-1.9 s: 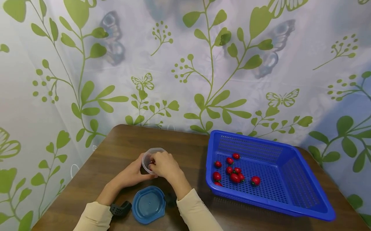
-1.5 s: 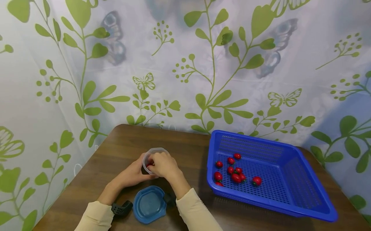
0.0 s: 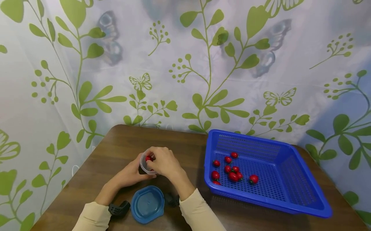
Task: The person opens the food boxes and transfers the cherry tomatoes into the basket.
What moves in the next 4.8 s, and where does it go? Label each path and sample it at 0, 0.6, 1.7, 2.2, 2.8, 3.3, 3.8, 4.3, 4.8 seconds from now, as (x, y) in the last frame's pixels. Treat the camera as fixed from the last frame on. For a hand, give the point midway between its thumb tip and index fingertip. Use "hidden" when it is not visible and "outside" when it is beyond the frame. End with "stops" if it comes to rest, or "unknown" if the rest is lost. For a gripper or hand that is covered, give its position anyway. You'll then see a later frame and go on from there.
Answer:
red cherry tomato: (148, 158) (152, 155) (162, 147) (168, 146) (177, 144) (185, 142) (194, 140) (201, 140) (208, 142)
right hand: (148, 159) (151, 155) (163, 149) (169, 148) (178, 146) (185, 144) (195, 141) (202, 142) (209, 144)

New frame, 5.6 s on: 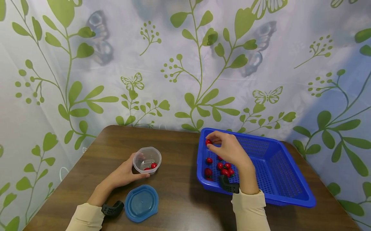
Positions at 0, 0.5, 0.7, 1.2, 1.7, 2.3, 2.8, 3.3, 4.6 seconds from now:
red cherry tomato: (208, 142) (214, 145) (215, 147) (210, 158) stops
right hand: (210, 144) (216, 146) (217, 149) (217, 148) (215, 144) (206, 142) (196, 142) (185, 143) (157, 153)

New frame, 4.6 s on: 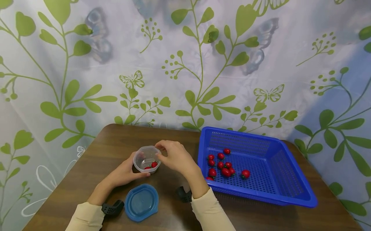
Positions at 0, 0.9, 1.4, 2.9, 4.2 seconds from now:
right hand: (158, 152) (147, 161) (145, 163) (145, 169) (141, 167)

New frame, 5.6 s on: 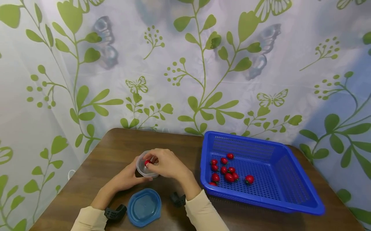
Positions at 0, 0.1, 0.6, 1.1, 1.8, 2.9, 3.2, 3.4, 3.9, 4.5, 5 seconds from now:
red cherry tomato: (147, 163) (148, 161) (155, 157) (163, 154) (173, 151) (186, 153) (192, 152) (196, 152) (201, 155) (212, 157) (211, 174)
right hand: (147, 164) (148, 162) (155, 157) (163, 153) (175, 151) (188, 152) (194, 151) (198, 151) (204, 153) (216, 155) (221, 156)

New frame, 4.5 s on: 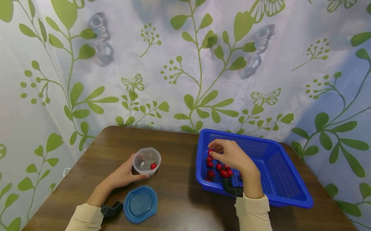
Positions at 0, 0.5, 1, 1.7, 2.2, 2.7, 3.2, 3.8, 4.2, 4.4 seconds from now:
red cherry tomato: (210, 152) (208, 167) stops
right hand: (212, 152) (217, 153) (214, 148) (200, 146) (190, 147) (179, 148) (169, 150) (161, 153) (155, 156) (152, 158)

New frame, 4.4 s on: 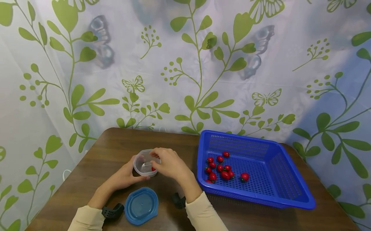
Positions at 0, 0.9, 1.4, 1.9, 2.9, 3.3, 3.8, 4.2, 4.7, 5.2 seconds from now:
red cherry tomato: (154, 169) hidden hidden hidden hidden (143, 166) (143, 165) (151, 157) (162, 148) (171, 145)
right hand: (153, 159) (148, 165) (148, 168) (149, 170) (145, 172) (142, 171) (142, 168) (151, 159) (162, 150) (171, 147)

